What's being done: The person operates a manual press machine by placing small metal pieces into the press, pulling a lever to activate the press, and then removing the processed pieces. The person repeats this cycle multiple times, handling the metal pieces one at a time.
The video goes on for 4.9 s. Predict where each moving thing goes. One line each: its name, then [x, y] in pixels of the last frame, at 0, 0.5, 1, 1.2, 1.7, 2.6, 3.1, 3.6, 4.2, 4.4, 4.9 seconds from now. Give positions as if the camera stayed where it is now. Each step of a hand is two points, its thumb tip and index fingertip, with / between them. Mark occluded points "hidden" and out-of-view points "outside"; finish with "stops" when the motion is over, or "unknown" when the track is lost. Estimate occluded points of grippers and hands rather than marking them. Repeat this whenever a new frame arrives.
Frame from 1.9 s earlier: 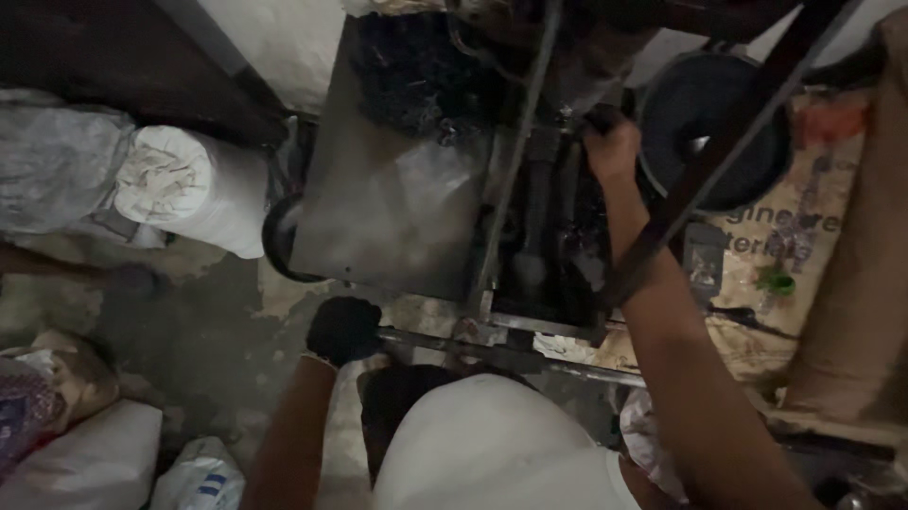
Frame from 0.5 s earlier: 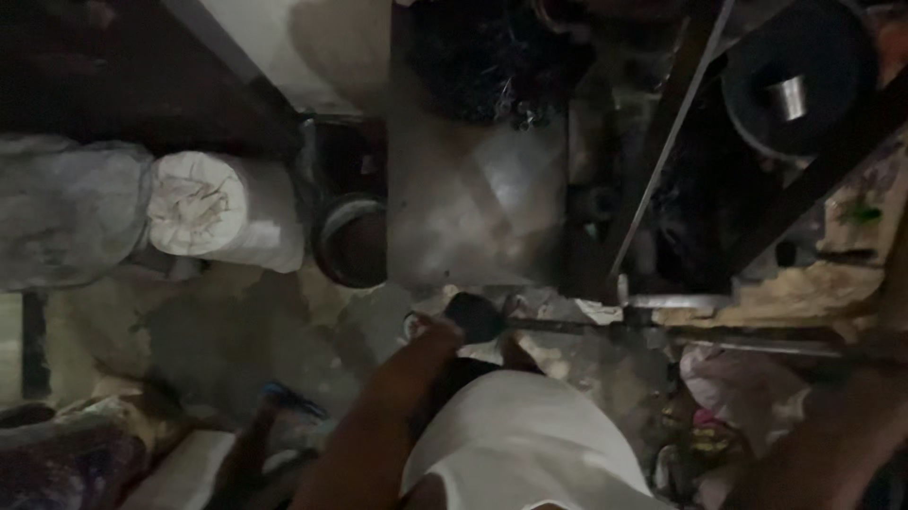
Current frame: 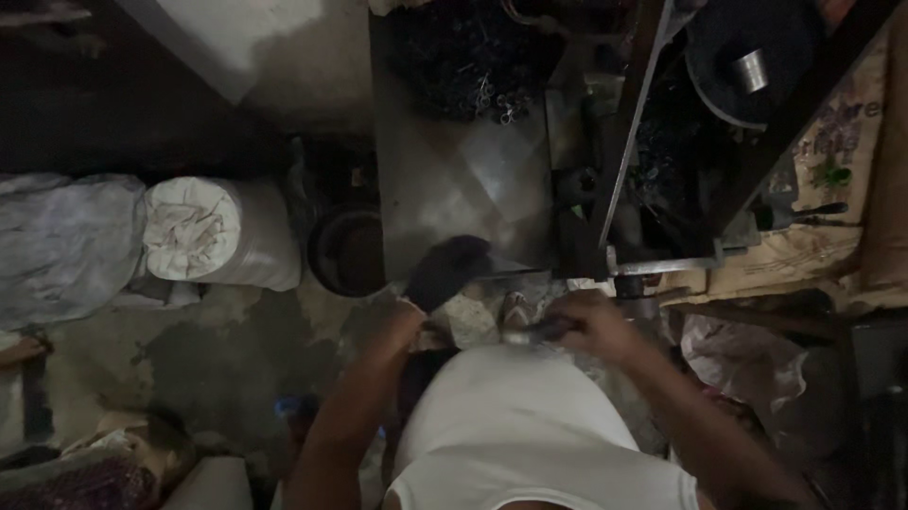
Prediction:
long steel clamp handle bar: [596, 323] [614, 310] [718, 308] stops
metal mold half with guide pins: hidden hidden hidden hidden hidden hidden hidden [507, 180] [508, 180] [531, 187] [535, 216]
square metal mold half with cavities: hidden hidden hidden hidden hidden hidden hidden [525, 159] [519, 186] [549, 191] [545, 219]
thin dark hand tool: hidden hidden hidden hidden [676, 234] [664, 49] [688, 44] [678, 189] [678, 201] [678, 195] [690, 197]
left hand: [486, 264]/[486, 252] [480, 260]/[482, 252] [509, 196]/[521, 179] [553, 118]/[555, 97] [515, 88]/[516, 68] [585, 98]/[570, 84] [593, 84]/[580, 67] [514, 197]/[489, 159] [526, 195]/[517, 166] [542, 213]/[529, 145] [537, 235]/[546, 166]
right hand: [546, 345]/[543, 318] [625, 284]/[635, 281] [882, 304]/outside outside [685, 232]/[679, 223] [672, 45]/[663, 58] [710, 45]/[686, 74] [715, 204]/[686, 200] [700, 202]/[682, 213] [699, 198]/[679, 204] [710, 204]/[688, 215]

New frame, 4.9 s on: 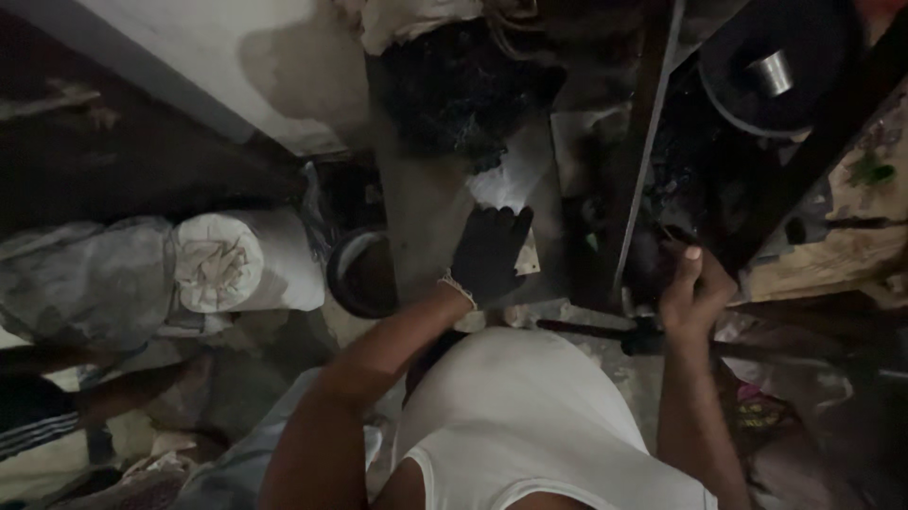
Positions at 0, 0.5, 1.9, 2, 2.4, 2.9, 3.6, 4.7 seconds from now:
metal mold half with guide pins: [524, 252] [464, 258] [458, 262] [459, 262] [454, 257] [473, 255] [530, 153] hidden
square metal mold half with cavities: [529, 262] [499, 253] [488, 255] [491, 258] [484, 265] [480, 272] [539, 158] hidden
thin dark hand tool: [675, 238] [562, 272] hidden hidden hidden [512, 275] [654, 241] [668, 245]
left hand: [523, 278]/[527, 209] [484, 296]/[452, 229] [470, 295]/[439, 240] [469, 296]/[445, 242] [456, 292]/[447, 244] [476, 312]/[465, 246] [546, 183]/[523, 167] [572, 120]/[553, 109]
right hand: [694, 249]/[676, 253] [573, 281]/[574, 267] [517, 275]/[504, 232] [525, 275]/[503, 228] [505, 298]/[492, 236] [491, 288]/[508, 236] [646, 251]/[658, 232] [664, 256]/[671, 252]

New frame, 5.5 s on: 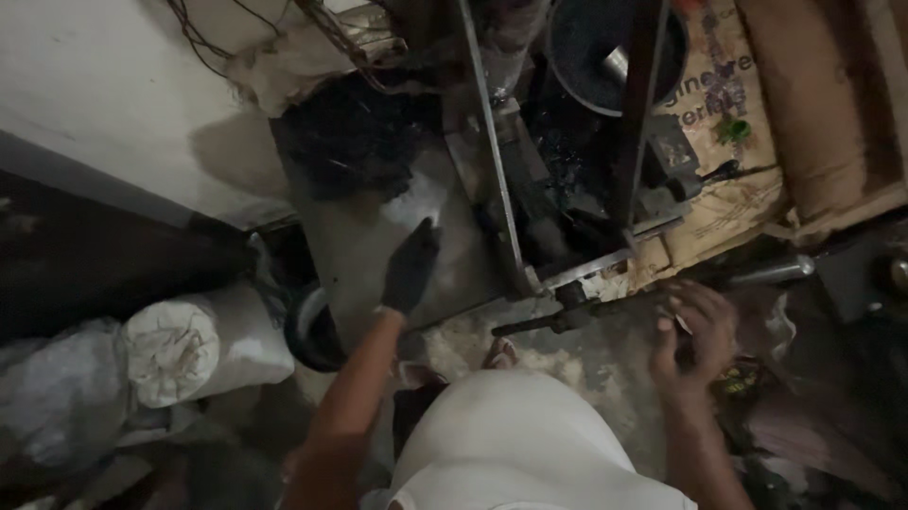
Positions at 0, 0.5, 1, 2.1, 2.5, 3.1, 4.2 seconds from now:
long steel clamp handle bar: [653, 297] [580, 329] [632, 298] [570, 322] [599, 310] stops
thin dark hand tool: [681, 329] hidden hidden [704, 247] [710, 226] [722, 186] hidden
black press control lever: [721, 171] [721, 171] [721, 171] [721, 171] [721, 171] [721, 171] [703, 121]
left hand: [434, 246]/[430, 224] [379, 314]/[381, 300] [435, 331]/[433, 317] [426, 400]/[408, 401] [482, 367]/[469, 364] [475, 365]/[455, 350] [491, 365]/[465, 367]
right hand: [657, 313]/[665, 303] [580, 325]/[601, 295] [749, 309]/[745, 291] [700, 236]/[688, 245] [756, 232]/[729, 222] [732, 165]/[730, 154] [686, 122]/[683, 111]

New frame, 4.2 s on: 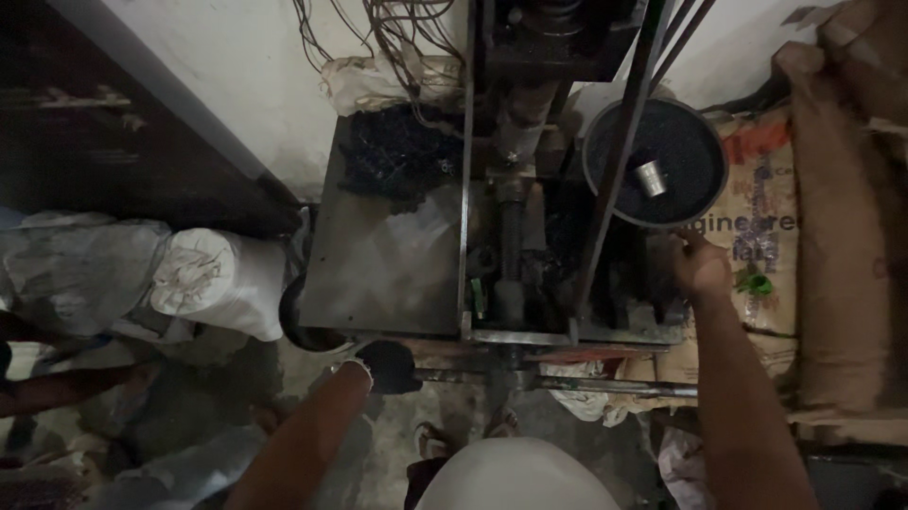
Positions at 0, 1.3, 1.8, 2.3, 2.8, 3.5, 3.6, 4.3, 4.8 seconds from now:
long steel clamp handle bar: [539, 382] [528, 377] [531, 380] [527, 378] [525, 379] [521, 379] [523, 380] [520, 380] [516, 384]
black press control lever: [688, 244] [685, 239] [686, 241] [687, 241] [687, 243] [688, 245] [692, 250] [696, 320] [706, 326]
left hand: [417, 386]/[396, 380] [415, 381]/[393, 377] [413, 382]/[396, 378] [422, 378]/[395, 379] [427, 376]/[409, 374] [424, 375]/[411, 370] [416, 378]/[400, 375] stops
right hand: [674, 240]/[678, 231] [673, 235]/[681, 226] [676, 236]/[683, 227] [677, 236]/[683, 227] [677, 236]/[684, 227] [684, 234]/[691, 226] [688, 233]/[694, 225] [687, 312]/[703, 319] [704, 314]/[695, 303]

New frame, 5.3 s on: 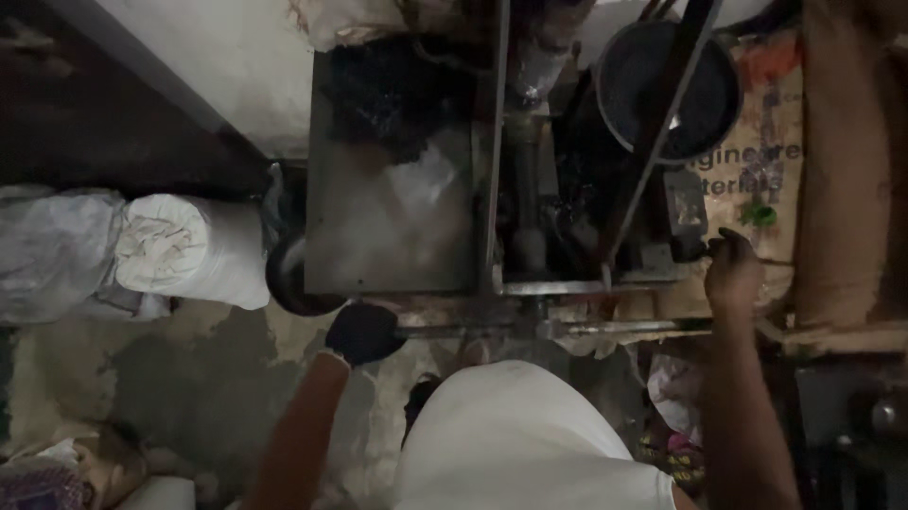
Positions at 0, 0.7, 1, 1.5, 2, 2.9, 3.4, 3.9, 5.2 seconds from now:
long steel clamp handle bar: [532, 330] [527, 340] [523, 340] [551, 336] [577, 342] [554, 334] [584, 339] [603, 354] [603, 354]
thin dark hand tool: [717, 248] [590, 97] hidden hidden hidden hidden hidden hidden [549, 120]
left hand: [401, 337]/[387, 331] [396, 339]/[384, 328] [397, 341]/[383, 335] [396, 339]/[381, 338] [432, 335]/[423, 334] [383, 274]/[389, 265] [381, 283]/[387, 273] [201, 243]/[192, 234] [496, 147]/[479, 124]
right hand: [727, 240]/[726, 226] [589, 106]/[593, 94] [710, 124]/[714, 117] [774, 295]/[745, 284] [761, 347]/[762, 321] [491, 343]/[500, 341] [757, 321]/[758, 314] [711, 297]/[724, 293] [560, 115]/[564, 114]

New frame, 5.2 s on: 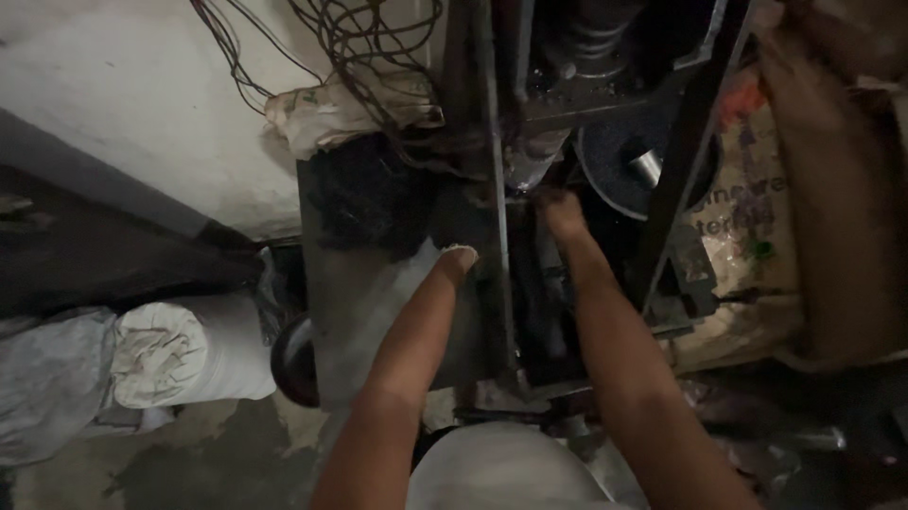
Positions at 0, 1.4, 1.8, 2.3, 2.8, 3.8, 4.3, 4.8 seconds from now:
metal mold half with guide pins: hidden [410, 315] [441, 337] [440, 340] [367, 363] [377, 355] [374, 354] [374, 343]
square metal mold half with cavities: hidden [429, 321] [453, 343] [454, 341] [434, 326] [434, 326] [432, 322] [403, 345]
black molded plastic piece: hidden hidden hidden hidden [429, 332] [432, 213] hidden hidden
thin dark hand tool: [536, 197] [554, 333] [560, 333] [558, 346] [460, 326] hidden hidden hidden
left hand: [488, 228]/[466, 206] [428, 340]/[408, 298] [450, 356]/[446, 294] [446, 363]/[441, 305] [390, 397]/[352, 334] [394, 390]/[369, 333] [394, 384]/[369, 331] [390, 371]/[382, 323]
right hand: [547, 193]/[549, 188] [552, 338]/[562, 325] [552, 333]/[561, 323] [555, 345]/[562, 332] [449, 330]/[460, 316] [438, 220]/[446, 214] [445, 328]/[422, 297] [415, 385]/[395, 322]

